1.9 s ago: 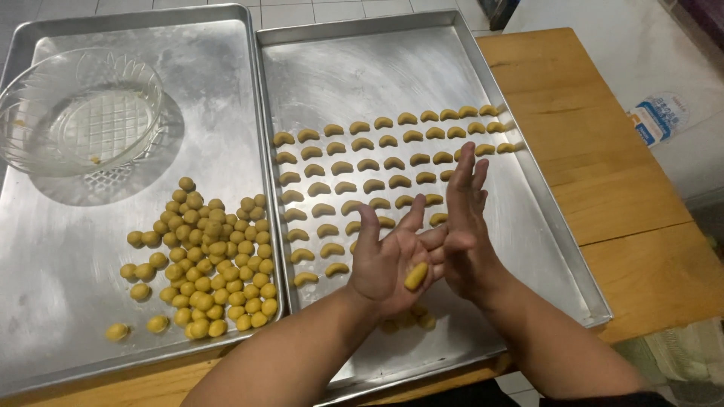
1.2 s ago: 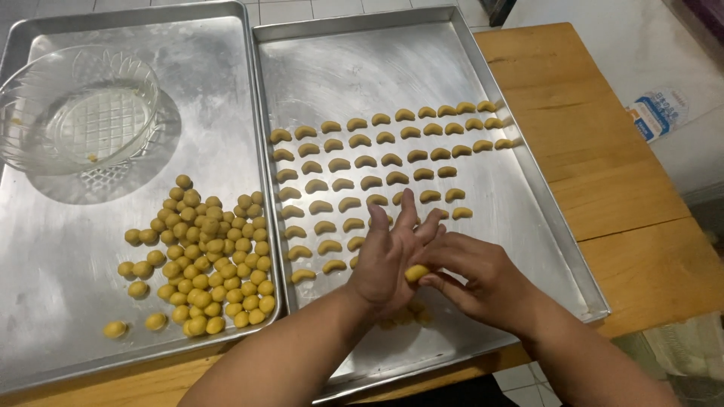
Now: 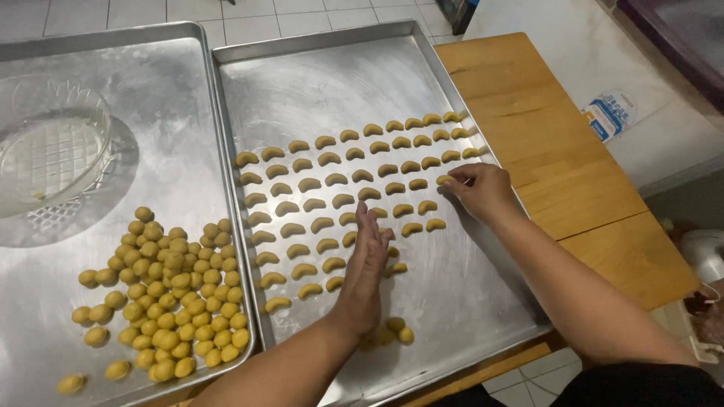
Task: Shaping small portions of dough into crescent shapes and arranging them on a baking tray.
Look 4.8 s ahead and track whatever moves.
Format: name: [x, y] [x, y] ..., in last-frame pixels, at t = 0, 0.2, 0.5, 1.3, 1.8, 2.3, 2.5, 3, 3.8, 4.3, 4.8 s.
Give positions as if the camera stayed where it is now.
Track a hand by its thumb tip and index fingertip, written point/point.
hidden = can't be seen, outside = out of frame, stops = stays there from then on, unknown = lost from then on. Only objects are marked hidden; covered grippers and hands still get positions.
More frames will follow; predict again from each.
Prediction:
small yellow dough piece: [395, 324] [395, 324] [395, 324] [406, 314] [414, 307] [378, 290] hidden hidden hidden [378, 302] [373, 304]
left hand: [370, 238]/[360, 203] [370, 238]/[363, 202] [371, 236]/[365, 204] [382, 236]/[399, 214] [373, 224]/[404, 218] [333, 223]/[410, 211] [320, 219]/[393, 205] [334, 228]/[405, 195] [331, 235]/[395, 206] [339, 238]/[402, 208] [346, 242]/[396, 216]
right hand: [446, 184]/[450, 176] [437, 179]/[442, 174] [440, 181]/[445, 170] [413, 335]/[410, 305] [416, 312]/[402, 282] [386, 303]/[369, 208] [372, 350]/[353, 240] [379, 273]/[407, 192] [371, 292]/[407, 191] [371, 334]/[390, 213] [366, 378]/[367, 270]

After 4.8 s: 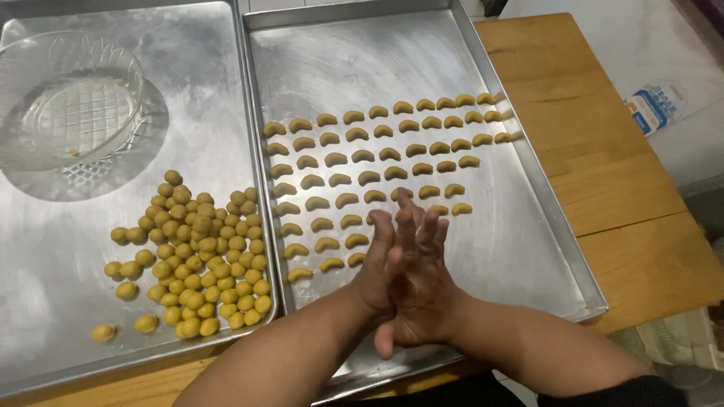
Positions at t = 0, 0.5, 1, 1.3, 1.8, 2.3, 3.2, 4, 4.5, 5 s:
small yellow dough piece: [406, 273] [401, 274] [404, 257] [417, 264] [475, 200] [509, 163] [483, 154] hidden hidden [485, 153]
left hand: [374, 215]/[426, 193] [372, 206]/[444, 190] [350, 197]/[415, 182] [373, 204]/[413, 177] [408, 216]/[402, 182] [399, 198]/[404, 184] [400, 201]/[410, 187] [416, 209]/[420, 193] stops
right hand: [390, 346]/[401, 239] [392, 325]/[412, 210] [407, 280]/[410, 242] [421, 275]/[414, 259] [422, 257]/[416, 241] [509, 168]/[512, 159] [488, 155]/[490, 147] [465, 168]/[466, 157] [469, 163]/[473, 147] [477, 170]/[479, 156]

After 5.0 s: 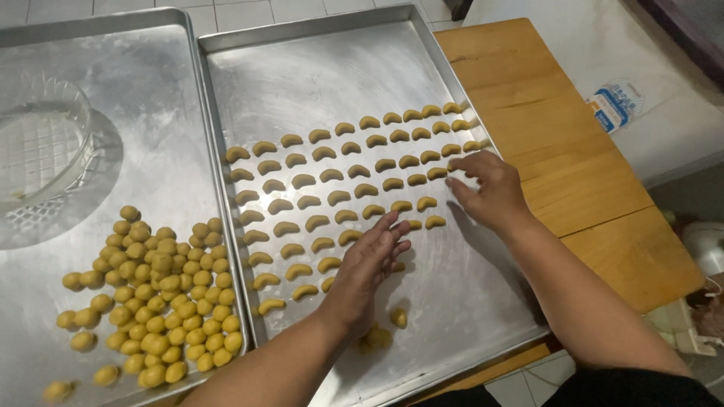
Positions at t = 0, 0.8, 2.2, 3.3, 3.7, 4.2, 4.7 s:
small yellow dough piece: [399, 318] [408, 307] hidden hidden hidden [378, 291] [381, 275]
left hand: [388, 232]/[395, 211] [381, 227]/[397, 210] [329, 235]/[382, 204] [325, 232]/[389, 195] [331, 239]/[406, 201] [330, 232]/[395, 199] [324, 225]/[402, 207]
right hand: [449, 182]/[450, 167] [405, 318]/[404, 302] [361, 370]/[354, 262] [374, 304]/[404, 193] [379, 293]/[412, 183] [370, 323]/[395, 207] [417, 274]/[423, 160]

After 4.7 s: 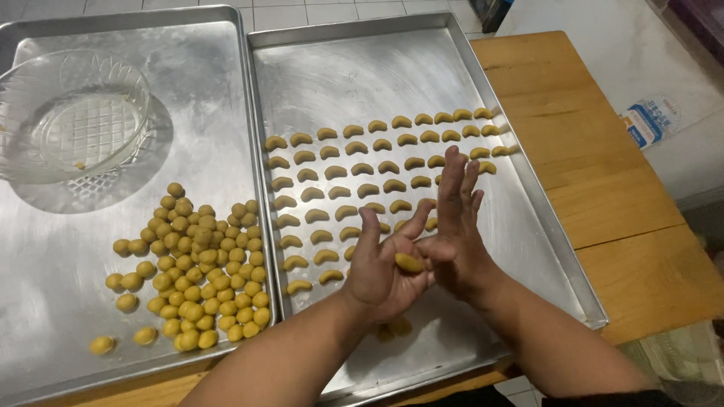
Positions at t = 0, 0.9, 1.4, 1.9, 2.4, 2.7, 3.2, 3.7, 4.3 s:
small yellow dough piece: [409, 262] [413, 257] [457, 205] [507, 164] stops
small yellow dough piece: hidden hidden [404, 323] [404, 323] [404, 323] [404, 323] [404, 323] [421, 311] hidden
left hand: [355, 214]/[430, 203] [377, 213]/[401, 190] [375, 216]/[380, 194] [373, 208]/[387, 196] [374, 207]/[390, 195] [377, 204]/[391, 194] [405, 208]/[423, 204] [406, 205]/[428, 203] [369, 206]/[440, 207]
right hand: [448, 260]/[458, 156] [405, 265]/[403, 251] [455, 215]/[460, 203] [510, 168]/[514, 160] [506, 169]/[510, 160] [515, 174]/[520, 159] [409, 349]/[406, 312] [423, 322]/[409, 296] [395, 316]/[379, 207]

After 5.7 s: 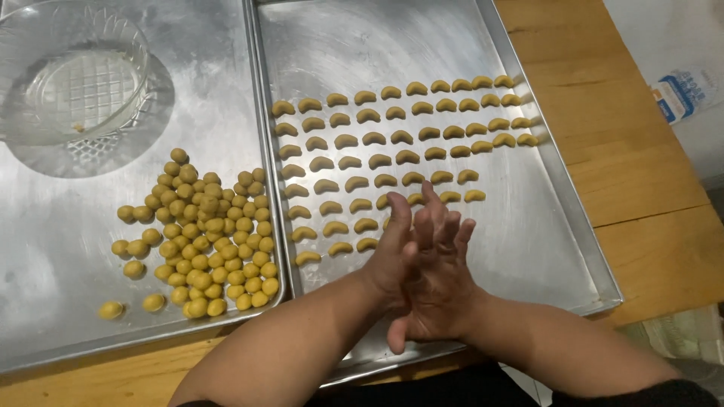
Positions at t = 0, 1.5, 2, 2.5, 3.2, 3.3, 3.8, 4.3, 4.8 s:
small yellow dough piece: hidden hidden [438, 257] [429, 274] [431, 264] [426, 258] [433, 254] [495, 201] [535, 167]
left hand: [392, 190]/[459, 175] [387, 203]/[440, 175] [397, 192]/[450, 168] [406, 196]/[462, 171] [384, 191]/[449, 179] [375, 185]/[443, 172] [394, 190]/[421, 177] [431, 209]/[412, 174] [434, 200]/[414, 172]
right hand: [391, 345]/[409, 232] [436, 278]/[485, 165] [425, 289]/[470, 176] [417, 312]/[451, 203] [456, 265]/[477, 156] [449, 259]/[466, 170] [429, 258]/[422, 242] [430, 241]/[423, 233] [530, 167]/[535, 162]

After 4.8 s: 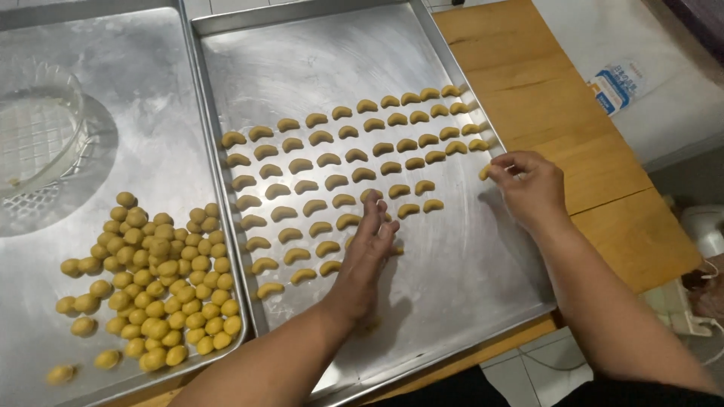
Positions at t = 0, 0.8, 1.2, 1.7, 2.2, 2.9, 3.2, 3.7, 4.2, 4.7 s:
small yellow dough piece: hidden [373, 322] [373, 322] [373, 322] [371, 320] [373, 268] hidden hidden hidden [377, 282]
left hand: [384, 221]/[370, 191] [384, 224]/[378, 194] [384, 223]/[379, 196] [381, 214]/[375, 191] [367, 204]/[372, 186] [367, 209]/[416, 206] [338, 208]/[420, 204] [337, 205]/[397, 188] [328, 215]/[398, 194] [332, 222]/[402, 188]
right hand: [486, 170]/[491, 164] [495, 166]/[493, 154] [489, 167]/[490, 161] [483, 187]/[482, 168] [373, 338]/[379, 314] [370, 282]/[374, 254] [372, 297]/[360, 191] [360, 363]/[358, 245] [355, 364]/[354, 249] [371, 324]/[389, 206]

